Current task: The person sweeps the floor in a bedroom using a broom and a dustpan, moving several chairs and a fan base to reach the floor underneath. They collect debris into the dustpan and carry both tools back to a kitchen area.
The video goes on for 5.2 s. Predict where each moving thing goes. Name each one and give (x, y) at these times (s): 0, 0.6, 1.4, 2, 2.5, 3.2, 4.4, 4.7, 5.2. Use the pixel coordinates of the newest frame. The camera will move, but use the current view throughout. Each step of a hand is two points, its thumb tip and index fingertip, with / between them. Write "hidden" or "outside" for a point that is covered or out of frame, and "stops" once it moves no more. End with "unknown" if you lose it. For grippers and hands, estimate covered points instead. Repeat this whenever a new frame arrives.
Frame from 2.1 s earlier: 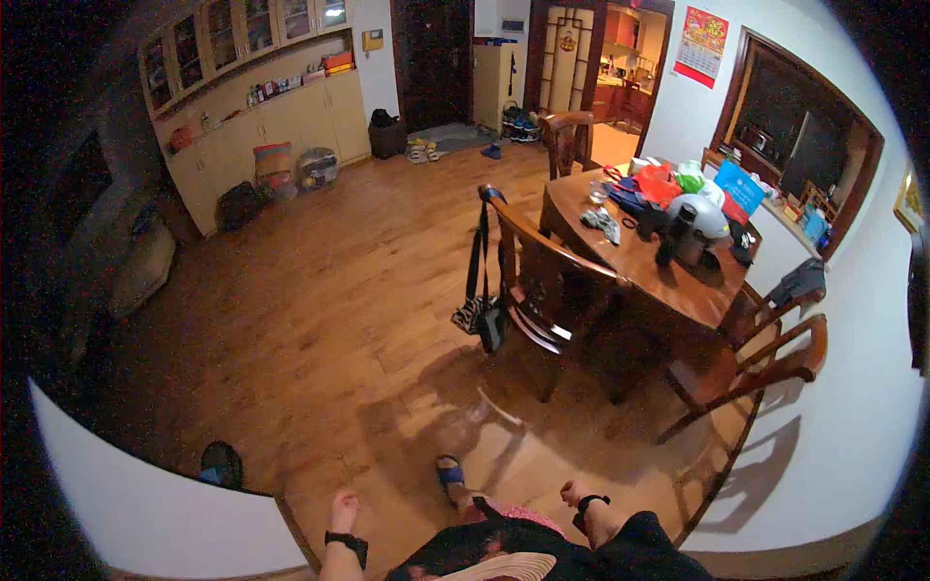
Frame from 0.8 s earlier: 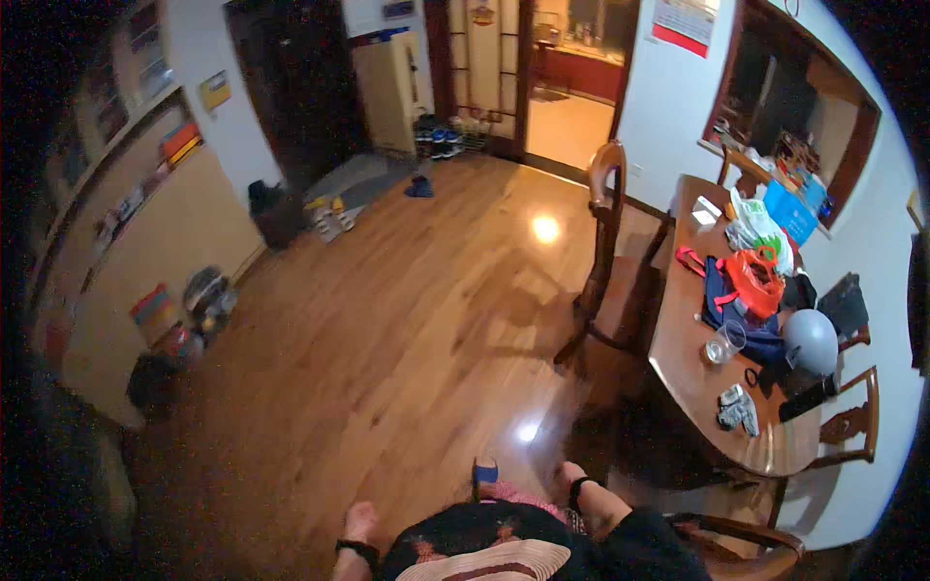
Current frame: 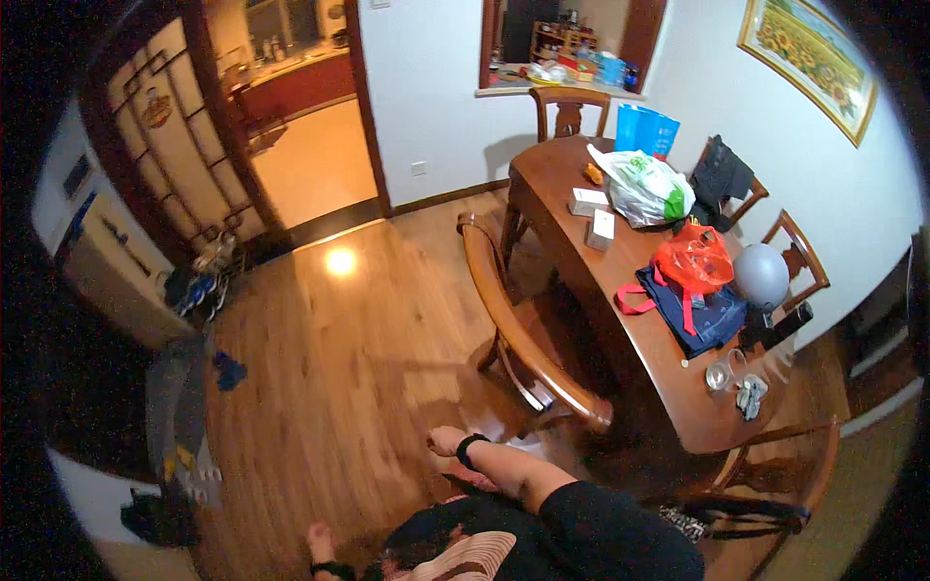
broom with purple grip: hidden hidden hidden (227, 186) (227, 186) (231, 173) (234, 209) (213, 247) (185, 341)
brown long-handled dustpan: hidden hidden (263, 213) (263, 213) (263, 213) (247, 207) (268, 227) (251, 254) (220, 371)
left hand: (327, 525)/(327, 522) (281, 415)/(283, 419) (262, 220)/(263, 222) (245, 249)/(248, 255) (259, 231)/(262, 236) (286, 209)/(286, 213) (218, 230)/(216, 235) (200, 238)/(198, 243) (176, 307)/(182, 320)
right hand: (432, 446)/(431, 443) (374, 297)/(377, 300) (361, 203)/(366, 206) (282, 162)/(283, 163) (227, 169)/(224, 160) (227, 165)/(225, 164) (221, 203)/(217, 203) (199, 242)/(201, 243) (175, 329)/(179, 330)

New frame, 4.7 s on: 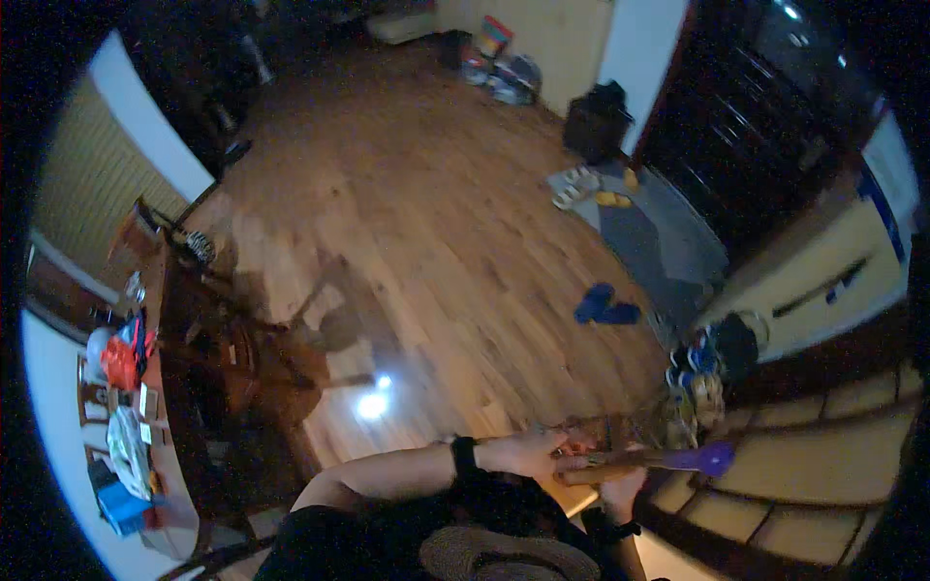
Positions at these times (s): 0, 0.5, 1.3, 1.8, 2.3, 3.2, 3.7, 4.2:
broom with purple grip: (625, 463) (470, 238) (279, 144) (306, 97) (271, 122) (171, 195) (142, 246) (138, 274)
brown long-handled dustpan: (570, 491) (478, 271) (318, 181) (270, 188) (219, 197) (172, 252) (146, 289) (129, 320)
left hand: (574, 457)/(584, 443) (407, 237)/(413, 239) (246, 122)/(248, 125) (204, 144)/(204, 151) (169, 159)/(170, 165) (131, 224)/(133, 228) (107, 261)/(109, 262) (91, 300)/(93, 300)
right hand: (639, 452)/(631, 451) (438, 219)/(430, 225) (274, 127)/(268, 124) (295, 92)/(298, 85) (260, 108)/(260, 109) (168, 186)/(166, 188) (152, 219)/(155, 218) (142, 243)/(144, 239)

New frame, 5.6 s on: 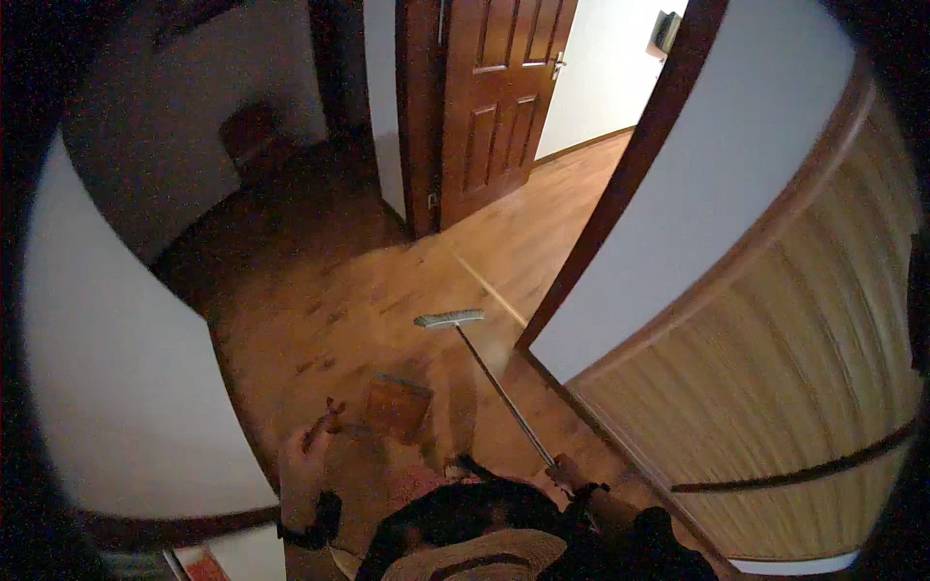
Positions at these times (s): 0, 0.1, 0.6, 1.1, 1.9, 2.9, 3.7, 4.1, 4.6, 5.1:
broom with purple grip: (503, 394) (501, 378) (498, 295) (539, 259) (567, 215) (641, 167) (659, 137) (662, 135) (664, 138) (678, 127)
brown long-handled dustpan: (395, 410) (388, 386) (412, 218) (481, 169) (552, 145) (603, 119) (620, 114) hidden hidden hidden
left hand: (325, 432)/(323, 429) (316, 397)/(313, 395) (378, 176)/(374, 181) (455, 112)/(451, 118) (549, 97)/(545, 100) (592, 87)/(590, 88) (592, 79)/(590, 74) (614, 84)/(615, 84) (652, 96)/(652, 96) (626, 111)/(626, 112)
right hand: (546, 469)/(553, 465) (540, 456)/(548, 454) (490, 366)/(497, 374) (517, 313)/(523, 322) (541, 233)/(543, 244) (633, 175)/(634, 182) (664, 144)/(663, 147) (666, 146)/(667, 149) (667, 143)/(668, 148) (680, 133)/(682, 136)

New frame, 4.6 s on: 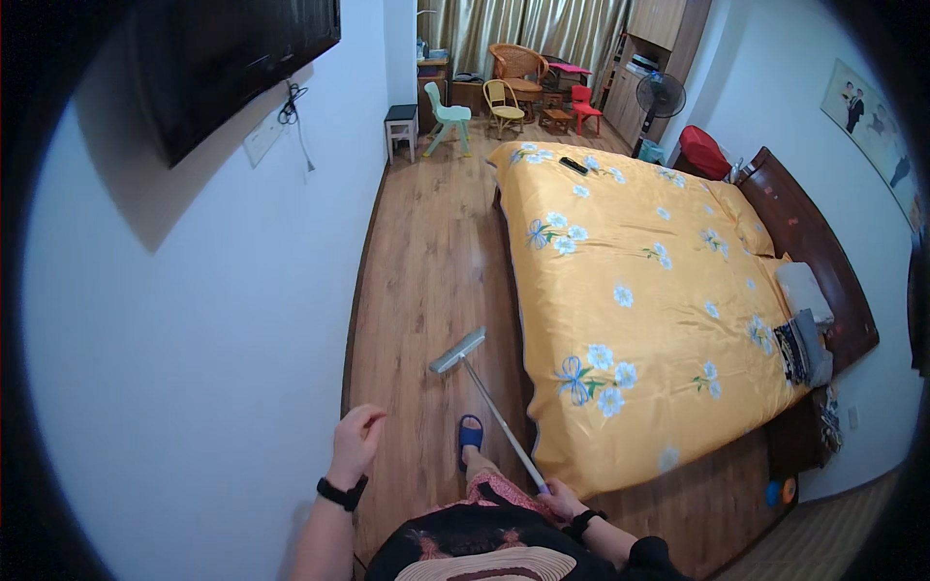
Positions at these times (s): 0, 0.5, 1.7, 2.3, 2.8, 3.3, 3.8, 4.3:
broom with purple grip: (501, 421) (493, 267) (501, 117) (505, 98) (495, 74) (473, 68) (452, 80) (465, 81)
left hand: (374, 421)/(376, 415) (342, 386)/(345, 394) (398, 170)/(400, 171) (438, 113)/(438, 114) (442, 121)/(443, 121) (455, 90)/(455, 90) (473, 99)/(473, 103) (471, 94)/(471, 98)
right hand: (537, 494)/(542, 488) (526, 325)/(530, 320) (517, 139)/(517, 136) (524, 111)/(523, 109) (517, 82)/(513, 81) (485, 72)/(485, 73) (457, 83)/(457, 85) (484, 80)/(483, 82)

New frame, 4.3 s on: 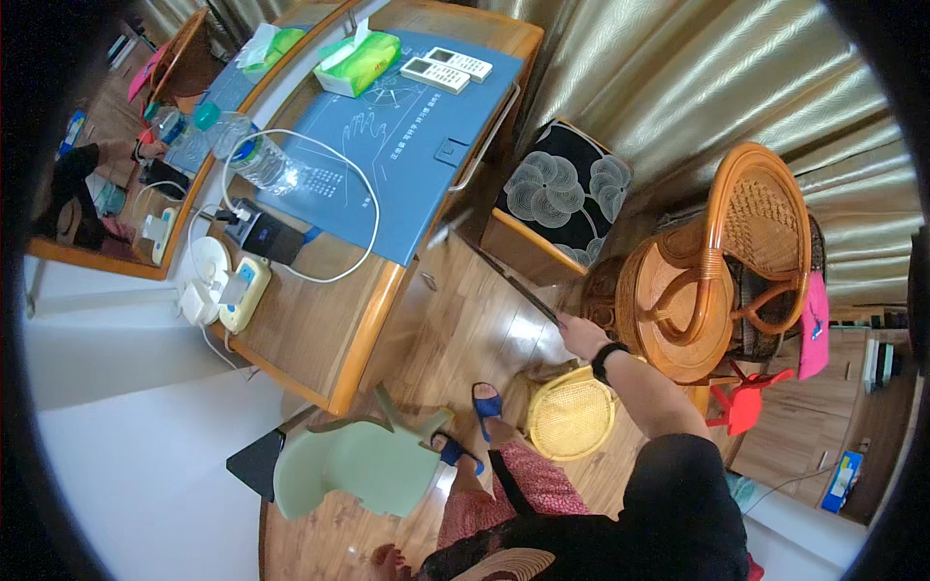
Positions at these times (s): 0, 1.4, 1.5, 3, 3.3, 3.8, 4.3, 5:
broom with purple grip: (500, 270) (661, 360) (661, 355) (599, 318) (600, 323) (599, 314) (594, 318) (576, 212)
wooden stool with black floral cushion: (559, 199) (559, 199) (559, 199) (559, 209) (563, 209) (563, 207) (545, 197) (447, 173)
left hand: (391, 549)/(392, 546) (485, 313)/(488, 310) (487, 302)/(490, 299) (506, 207)/(501, 208) (533, 212)/(537, 195) (606, 245)/(610, 230) (578, 255)/(574, 250) (446, 214)/(445, 210)
right hand: (562, 329)/(560, 323) (704, 435)/(703, 426) (700, 441)/(700, 431) (607, 392)/(611, 383) (602, 415)/(612, 403) (599, 409)/(612, 395) (598, 429)/(609, 413) (588, 293)/(592, 287)

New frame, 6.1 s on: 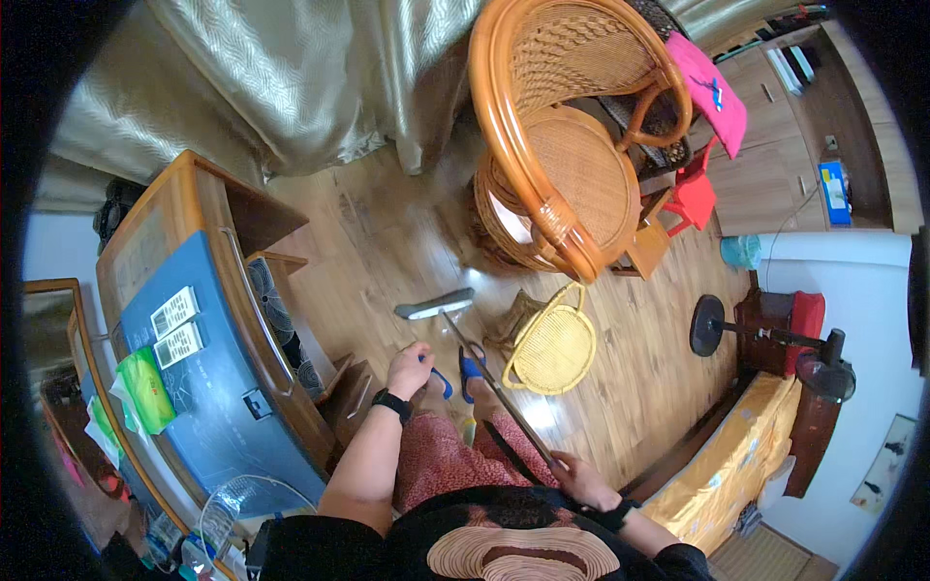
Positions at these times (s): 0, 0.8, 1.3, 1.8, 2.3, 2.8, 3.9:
broom with purple grip: (494, 386) (503, 315) (590, 319) (553, 286) (536, 370) (591, 424) (618, 466)
small yellow wicker chair: (548, 344) (547, 342) (563, 356) (496, 370) (421, 326) (410, 275) (371, 275)
left hand: (430, 354)/(427, 347) (523, 366)/(512, 351) (565, 394)/(555, 391) (485, 420)/(473, 422) (369, 382)/(369, 374) (358, 307)/(354, 304) (301, 306)/(282, 288)
right hand: (552, 467)/(553, 454) (541, 401)/(535, 380) (634, 384)/(620, 364) (590, 333)/(578, 312) (589, 428)/(582, 413) (652, 489)/(648, 476) (632, 523)/(632, 523)

